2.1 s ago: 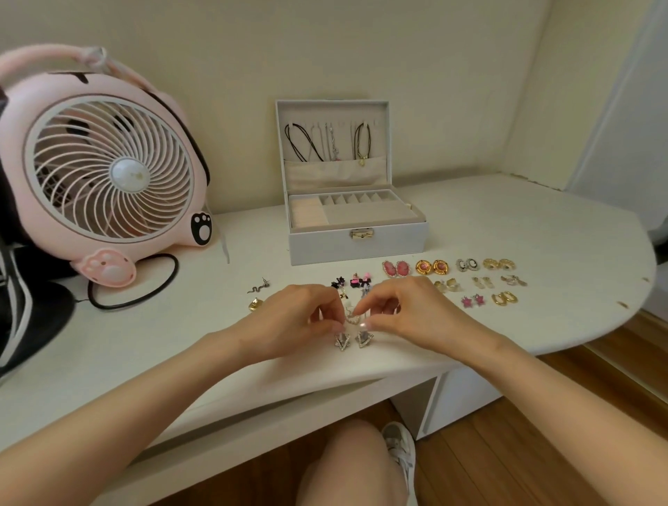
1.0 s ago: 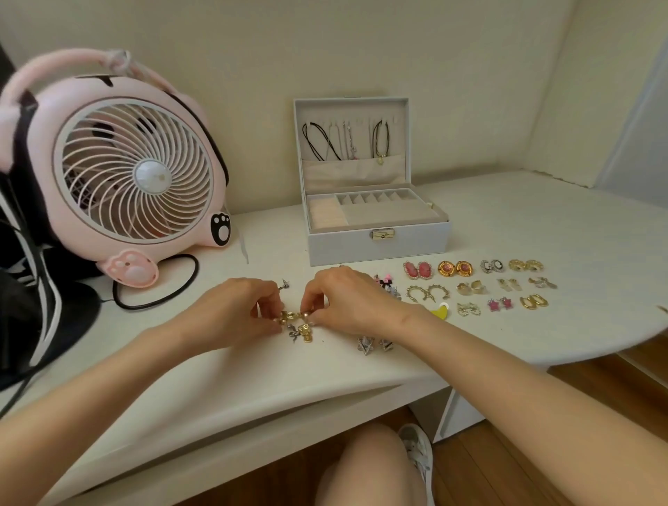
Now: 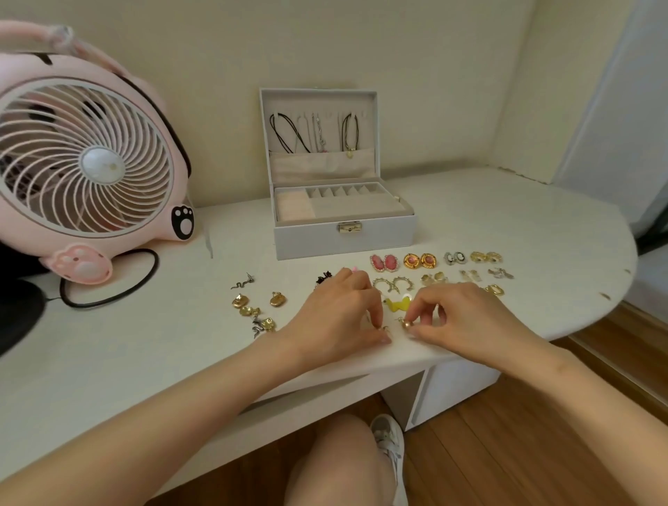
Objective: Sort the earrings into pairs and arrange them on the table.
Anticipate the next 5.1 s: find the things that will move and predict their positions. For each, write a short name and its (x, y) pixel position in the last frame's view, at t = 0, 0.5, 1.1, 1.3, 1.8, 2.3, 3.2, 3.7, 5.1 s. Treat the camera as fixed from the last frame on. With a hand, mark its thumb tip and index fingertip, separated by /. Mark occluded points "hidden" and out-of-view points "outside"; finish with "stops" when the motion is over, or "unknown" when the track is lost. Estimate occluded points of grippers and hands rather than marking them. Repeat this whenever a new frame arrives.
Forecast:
red and gold square earring: (240, 302) (240, 302) (240, 302) (240, 302) (239, 301) (239, 300) (271, 278) (280, 280) hidden
red and gold square earring: (278, 299) (278, 299) (278, 299) (278, 299) (278, 299) (272, 298) (294, 265) (299, 260) hidden
left hand: (395, 333)/(383, 318) (395, 333)/(385, 317) (392, 329)/(382, 308) (378, 321)/(368, 300) (272, 299)/(266, 287) (238, 302)/(245, 293) (275, 279)/(279, 278) (284, 278)/(282, 278) (260, 308)/(259, 303)
right hand: (402, 329)/(401, 324) (395, 331)/(396, 321) (393, 333)/(403, 320) (385, 312)/(395, 307) (291, 283)/(299, 282) (274, 304)/(265, 300) (299, 269)/(292, 263) (300, 267)/(292, 258) (270, 306)/(261, 303)

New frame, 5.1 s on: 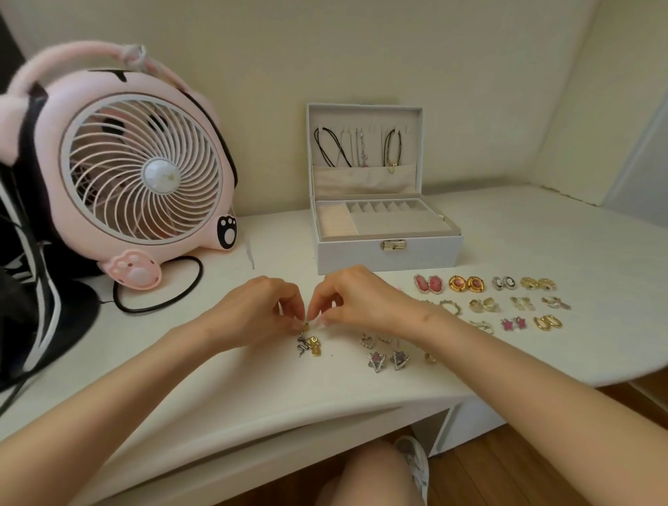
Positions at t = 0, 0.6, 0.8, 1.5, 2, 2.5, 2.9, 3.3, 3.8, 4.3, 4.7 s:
pink and gold drop earring: (303, 324) (291, 307) (286, 306) hidden hidden hidden (312, 321) (315, 320) (319, 318) stops
pink and gold drop earring: (314, 345) (316, 348) (322, 333) (337, 313) (346, 300) (339, 305) (333, 318) (332, 318) (335, 308) (338, 298) (345, 299)
left hand: (304, 325)/(304, 320) (296, 312)/(301, 306) (296, 311)/(300, 310) (331, 318)/(323, 310) (317, 316)/(317, 310) (326, 311)/(317, 308) (316, 308)/(313, 309) (326, 322)/(318, 308) (318, 306)/(319, 302) (325, 323)/(320, 305) (328, 324)/(325, 305)
right hand: (315, 323)/(306, 320) (309, 347)/(310, 338) (321, 326)/(320, 320) (345, 297)/(348, 298) (352, 296)/(336, 299) (347, 301)/(334, 301) (337, 301)/(332, 306) (329, 331)/(319, 314) (347, 299)/(330, 303) (337, 301)/(326, 292) (345, 295)/(329, 298)

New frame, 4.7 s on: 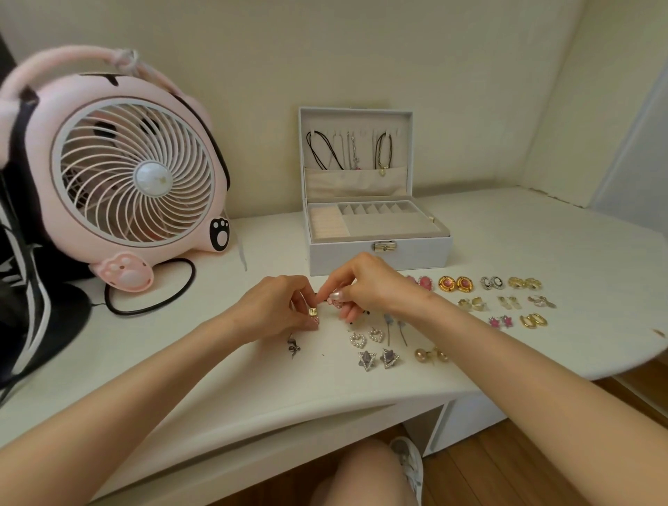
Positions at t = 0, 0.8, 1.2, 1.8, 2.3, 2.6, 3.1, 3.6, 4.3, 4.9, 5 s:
pink and gold drop earring: (336, 299) (330, 319) stops
silver snake earring: hidden hidden (277, 298) (281, 312) (284, 324) (316, 345) stops
silver snake earring: (293, 346) (293, 346) (293, 346) (294, 347) (331, 330) (332, 338) (337, 344) (338, 338) (331, 338) stops
left hand: (319, 324)/(316, 306) (321, 321)/(315, 307) (279, 284)/(282, 280) (288, 295)/(288, 290) (293, 316)/(294, 314) (317, 331)/(317, 331) (317, 335)/(322, 335) (315, 335)/(318, 329) (319, 325)/(320, 322) (329, 336)/(352, 332) (332, 336)/(361, 331)
right hand: (336, 296)/(321, 298) (327, 314)/(322, 307) (318, 300)/(317, 289) (285, 337)/(283, 331) (326, 319)/(326, 315) (329, 321)/(328, 322) (331, 330)/(327, 329) (330, 325)/(326, 320) (344, 310)/(336, 304) (381, 321)/(371, 321) (381, 324)/(373, 325)

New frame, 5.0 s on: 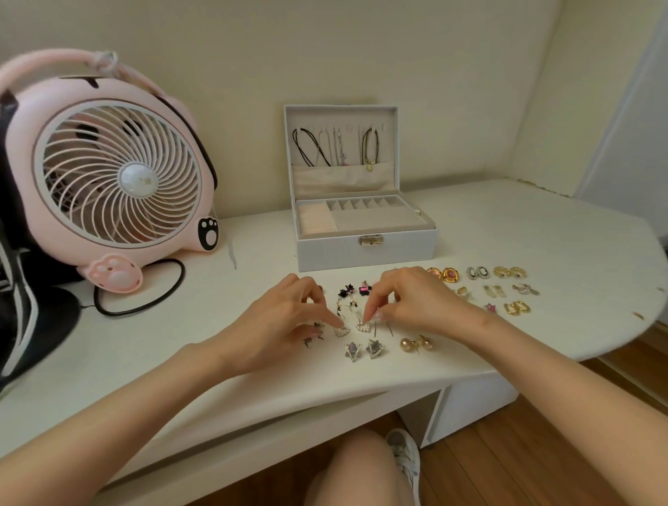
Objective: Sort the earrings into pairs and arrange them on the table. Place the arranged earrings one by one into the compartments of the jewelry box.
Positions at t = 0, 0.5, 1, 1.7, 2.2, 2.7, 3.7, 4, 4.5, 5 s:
white jewelry box: (359, 219) (359, 219) (359, 219) (359, 219) (361, 217) (355, 214) (328, 226) stops
pink oval earring: (398, 275) (398, 275) (398, 275) (398, 275) (398, 275) (398, 275) (402, 275) (403, 277) (398, 252) (303, 227)
pink oval earring: (412, 275) (412, 275) (412, 275) (412, 275) (412, 275) (412, 275) (414, 274) (415, 273) (418, 244) (408, 230)
left hand: (320, 329)/(347, 323) (328, 304)/(353, 297) (325, 289)/(349, 284) (340, 279)/(357, 277) (333, 247)/(317, 225) (310, 240)/(307, 233) (415, 269)/(392, 258) (406, 265)/(395, 257) (404, 245)/(391, 239) (306, 223)/(292, 229)
right hand: (367, 316)/(360, 317) (374, 285)/(360, 288) (367, 277)/(351, 281) (376, 286)/(366, 287) (416, 239)/(411, 222) (406, 232)/(413, 226) (405, 274)/(405, 265) (412, 276)/(411, 265) (420, 253)/(414, 245) (390, 242)/(397, 236)

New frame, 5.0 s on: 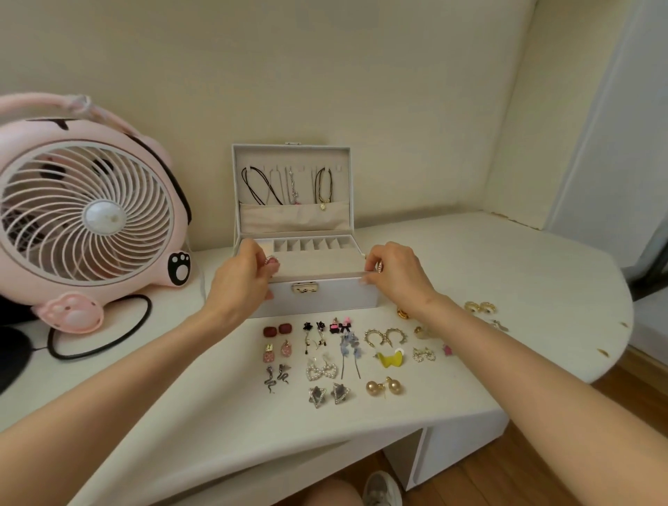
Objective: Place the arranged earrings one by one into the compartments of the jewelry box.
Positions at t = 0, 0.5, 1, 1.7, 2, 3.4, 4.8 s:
pink oval earring: (271, 265) (283, 274) (280, 240) (287, 246) (288, 252) stops
pink oval earring: (378, 266) (394, 271) (348, 242) (300, 245) (293, 251) stops
round gold and orange earring: (403, 313) (403, 313) (403, 313) hidden hidden (409, 309) (355, 247)
round gold and orange earring: (421, 312) (421, 312) (421, 312) hidden hidden (420, 309) (410, 273)
left hand: (275, 260)/(261, 266) (286, 269)/(274, 275) (286, 237)/(275, 235) (288, 248)/(288, 240) (269, 231)/(280, 230) (422, 313)/(407, 293) (348, 235)/(350, 232)
right hand: (361, 278)/(367, 272) (373, 285)/(380, 278) (345, 247)/(345, 241) (299, 247)/(300, 243) (292, 250)/(293, 247) (418, 315)/(413, 305) (412, 282)/(408, 270)

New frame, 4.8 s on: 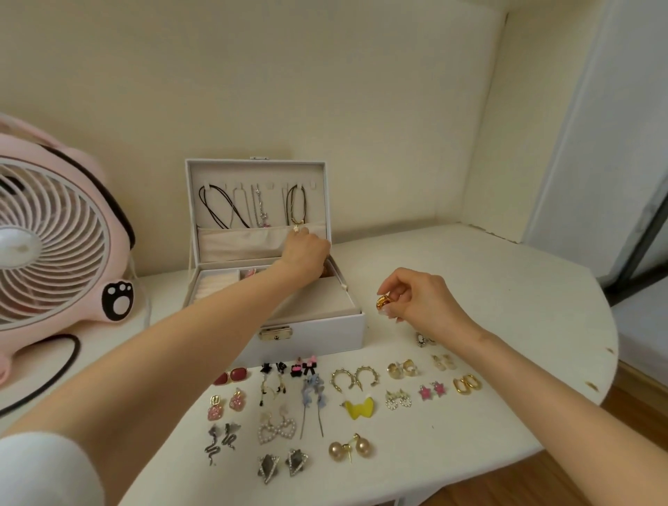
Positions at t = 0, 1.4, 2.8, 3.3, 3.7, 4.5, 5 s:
round gold and orange earring: (383, 302) (325, 273) stops
black and silver oval earring: (422, 339) (422, 339) hidden (308, 266) stops
black and silver oval earring: (431, 337) (431, 337) (423, 309) (391, 289) (381, 286) (323, 260) (314, 271)
left hand: (317, 255)/(320, 252) (296, 255)/(300, 256) (386, 278)/(381, 269) (296, 259)/(311, 264) (295, 258)/(313, 266) (298, 257)/(310, 254) (288, 245)/(294, 244)
right hand: (386, 311)/(380, 297) (339, 262)/(334, 262) (423, 316)/(414, 307) (394, 295)/(388, 288) (386, 292)/(380, 285) (324, 268)/(323, 260) (307, 273)/(317, 262)

